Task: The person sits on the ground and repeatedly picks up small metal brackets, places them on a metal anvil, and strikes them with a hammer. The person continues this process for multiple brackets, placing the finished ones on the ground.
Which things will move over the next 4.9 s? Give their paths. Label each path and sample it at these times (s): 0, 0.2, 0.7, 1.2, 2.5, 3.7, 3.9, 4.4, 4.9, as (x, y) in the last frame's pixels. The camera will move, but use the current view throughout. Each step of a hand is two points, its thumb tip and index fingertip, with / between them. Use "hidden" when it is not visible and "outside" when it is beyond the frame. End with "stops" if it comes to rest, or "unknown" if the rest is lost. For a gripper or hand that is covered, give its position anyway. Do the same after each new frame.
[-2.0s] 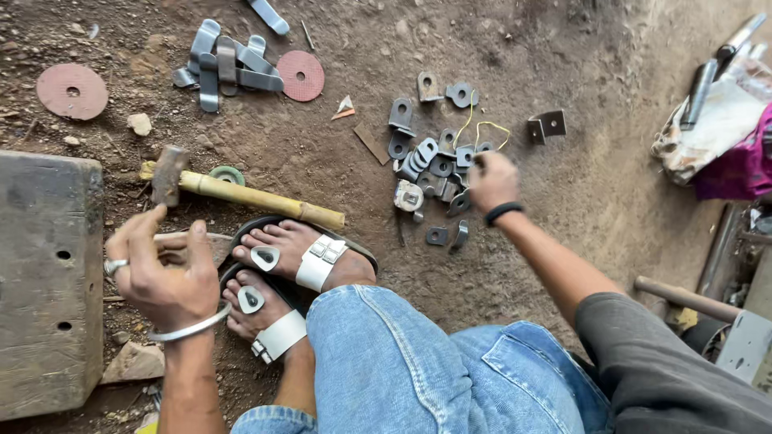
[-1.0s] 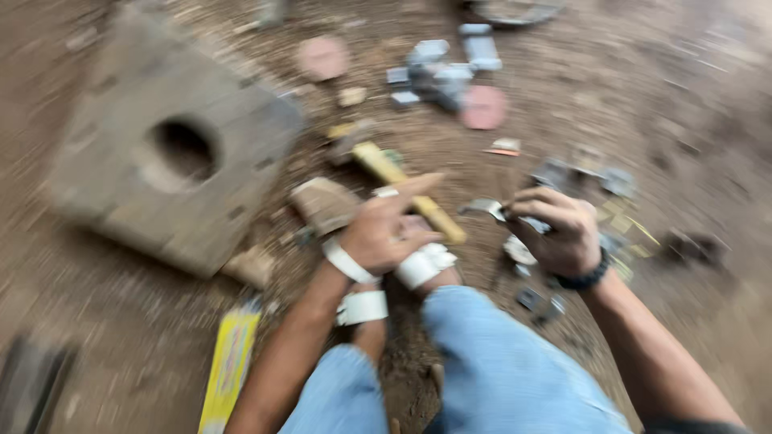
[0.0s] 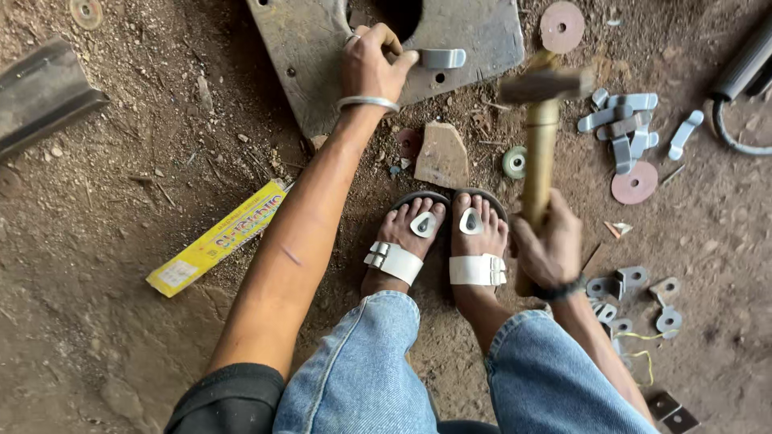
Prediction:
hammer with bamboo handle: (540, 157) (708, 213) (510, 123) (553, 98) (512, 112) (502, 121) (499, 120) (498, 81) (505, 167)
left hand: (415, 57)/(398, 54) (420, 55)/(396, 55) (417, 60)/(401, 51) (414, 61)/(399, 54) (421, 59)/(404, 64) (429, 67)/(422, 47) (414, 62)/(403, 50) (411, 56)/(386, 23) (438, 77)/(428, 58)
right hand: (529, 218)/(535, 198) (577, 188)/(603, 182) (507, 183)/(515, 162) (518, 168)/(530, 166) (503, 178)/(508, 167) (489, 174)/(496, 171) (490, 173)/(496, 170) (493, 136)/(499, 138) (492, 219)/(497, 215)

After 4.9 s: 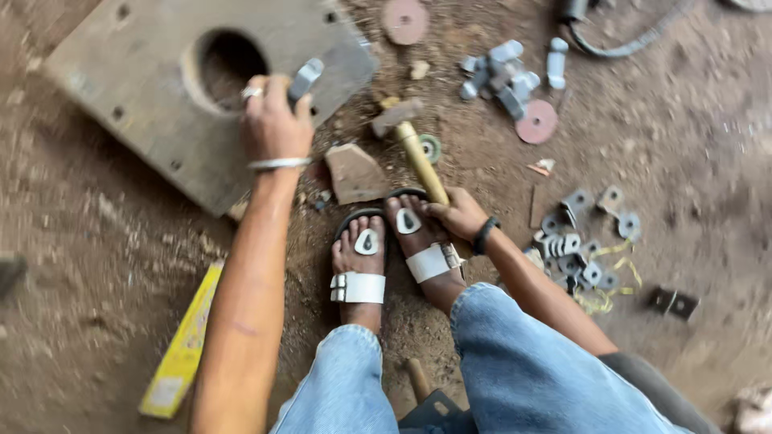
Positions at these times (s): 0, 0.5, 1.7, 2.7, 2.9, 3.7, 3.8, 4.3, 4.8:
hammer with bamboo handle: (416, 154) (428, 162) (428, 162) (509, 133) (375, 76) (402, 95) (406, 89) (408, 87) (360, 78)
bent metal strip bracket: (305, 80) (457, 30) stops
bent metal strip bracket: hidden hidden (478, 177) (306, 64) (301, 58) (322, 64) (311, 46) (311, 56) (307, 50)
left hand: (310, 102)/(291, 89) (444, 122)/(424, 92) (458, 182)/(459, 152) (285, 81)/(251, 77) (277, 73)/(230, 60) (317, 60)/(312, 61) (311, 55)/(310, 59) (291, 73)/(281, 90) (290, 69)/(263, 77)
right hand: (424, 207)/(428, 201) (498, 242)/(508, 225) (494, 189)/(485, 183) (443, 153)/(444, 145) (397, 128)/(400, 120) (427, 155)/(427, 139) (426, 155)/(425, 139) (421, 158)/(421, 145) (397, 130)/(398, 129)

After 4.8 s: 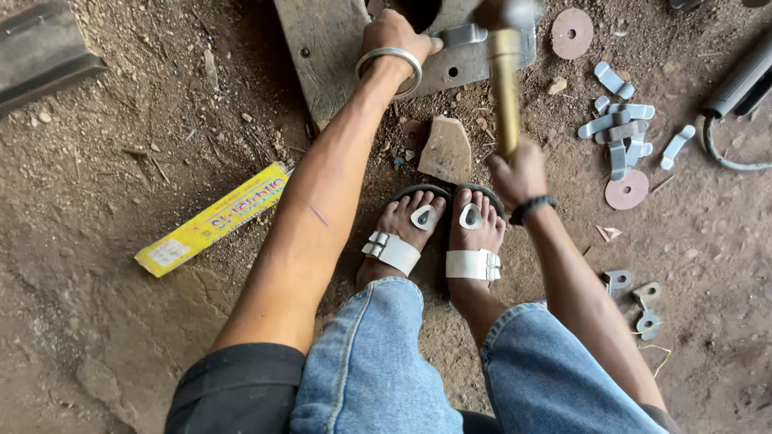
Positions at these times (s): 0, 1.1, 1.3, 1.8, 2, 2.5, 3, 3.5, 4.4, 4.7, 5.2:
hammer with bamboo handle: (505, 84) (555, 74) (582, 51) (521, 115) (515, 121) (524, 121) (607, 106) (481, 154) (526, 195) stops
bent metal strip bracket: (461, 36) (462, 24) (461, 32) (453, 45) (456, 31) (457, 45) (460, 43) (419, 44) (616, 124) stops
left hand: (437, 45)/(406, 41) (427, 45)/(411, 53) (425, 46)/(409, 51) (428, 46)/(414, 51) (454, 35)/(441, 24) (437, 51)/(430, 63) (433, 47)/(418, 62) (435, 57)/(421, 42) (519, 225)/(522, 207) (514, 239)/(515, 223) (513, 250)/(517, 233)
right hand: (508, 148)/(510, 147) (530, 143)/(531, 124) (537, 138)/(541, 119) (509, 171)/(516, 158) (504, 184)/(509, 170) (504, 189)/(508, 169) (534, 149)/(544, 140) (476, 221)/(478, 213) (569, 377)/(575, 374) (564, 353)/(587, 348) (570, 341)/(583, 341)

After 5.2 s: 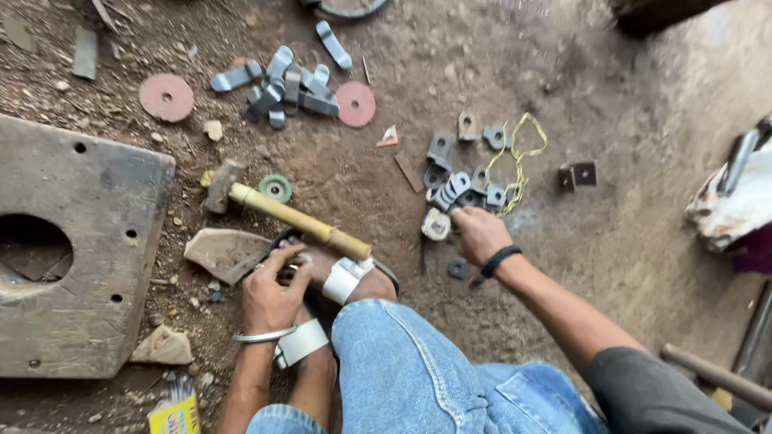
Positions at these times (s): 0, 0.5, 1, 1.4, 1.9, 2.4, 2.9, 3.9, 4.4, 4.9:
hammer with bamboo handle: (283, 215) (283, 215) (293, 190) (262, 154) (170, 190) (203, 161) (234, 154) (228, 162) (250, 127) (221, 133)
bent metal strip bracket: hidden (234, 189) (167, 182) (171, 153) (166, 154) (162, 155) (179, 148) (178, 167) stops
left hand: (312, 265)/(304, 247) (210, 233)/(187, 213) (161, 194)/(132, 189) (132, 188)/(81, 183) (116, 202)/(3, 215) (122, 208)/(34, 216) (138, 182)/(132, 182) (126, 206)/(128, 222) (143, 216)/(114, 216) (143, 218)/(120, 215)
right hand: (449, 231)/(455, 221) (282, 206)/(279, 181) (327, 226)/(332, 203) (314, 203)/(311, 187) (237, 197)/(229, 190) (261, 199)/(261, 189) (288, 197)/(282, 185) (276, 191)/(267, 180) (294, 184)/(288, 170) (242, 209)/(237, 197)

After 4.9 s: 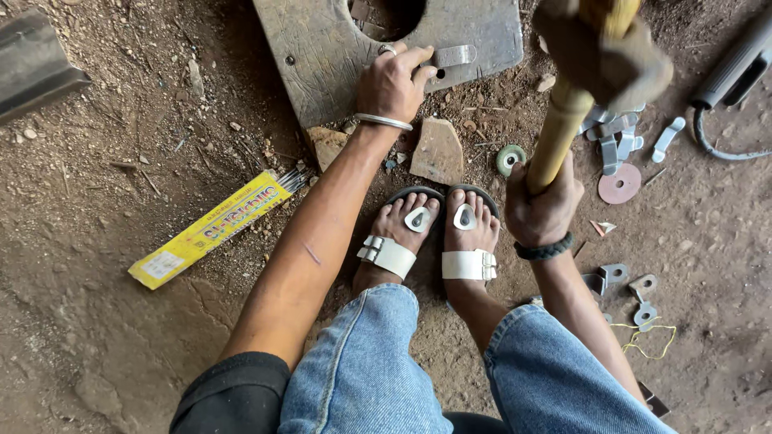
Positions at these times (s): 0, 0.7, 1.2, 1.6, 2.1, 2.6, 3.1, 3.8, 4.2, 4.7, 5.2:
hammer with bamboo handle: (573, 102) (507, 169) (506, 182) (506, 182) (506, 182) (506, 182) (546, 162) (548, 137) (588, 124) (494, 132) (494, 131)
bent metal strip bracket: (451, 55) (454, 50) (575, 113) stops
bent metal strip bracket: hidden hidden hidden (543, 357) (566, 323) (462, 91) (452, 62) (449, 50) (451, 45) (448, 36) (439, 28)
left hand: (434, 69)/(429, 48) (468, 73)/(465, 46) (514, 196)/(515, 176) (490, 205)/(488, 189) (503, 247)/(508, 223) (446, 96)/(456, 89) (427, 58)/(402, 51) (426, 55)/(399, 39) (421, 59)/(395, 43) (430, 50)/(421, 33) (428, 34)/(428, 29)
right hand: (524, 164)/(536, 155) (493, 225)/(490, 215) (546, 318)/(553, 309) (571, 351)/(587, 351) (550, 330)/(570, 323) (509, 218)/(538, 206) (527, 232)/(531, 219) (522, 197)/(531, 187) (530, 155)/(532, 152) (491, 193)/(496, 181) (490, 193)/(496, 184)

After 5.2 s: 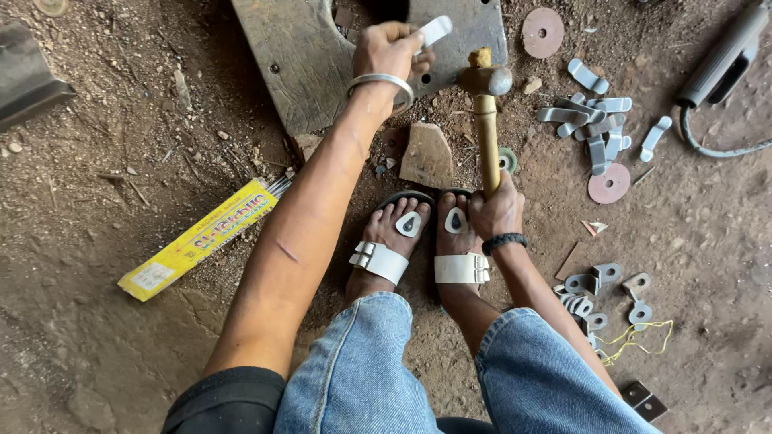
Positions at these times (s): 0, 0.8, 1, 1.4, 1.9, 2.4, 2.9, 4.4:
hammer with bamboo handle: (487, 130) (475, 88) (508, 93) (483, 73) (513, 197) (592, 235) (592, 235) (533, 194)
bent metal strip bracket: (432, 33) (428, 51) (429, 40) (434, 36) (433, 56) (580, 142) (624, 166) (624, 166)
left hand: (420, 37)/(421, 33) (413, 55)/(381, 37) (409, 53)/(381, 39) (408, 57)/(377, 39) (444, 84)/(429, 53) (568, 184)/(566, 148) (503, 239)/(506, 215) (476, 87)/(467, 59)
right hand: (486, 192)/(491, 183) (491, 156)/(495, 144) (500, 171)/(504, 160) (501, 144)/(506, 126) (475, 238)/(473, 231) (511, 338)/(523, 330) (557, 366)/(567, 367) (525, 222)/(534, 204)

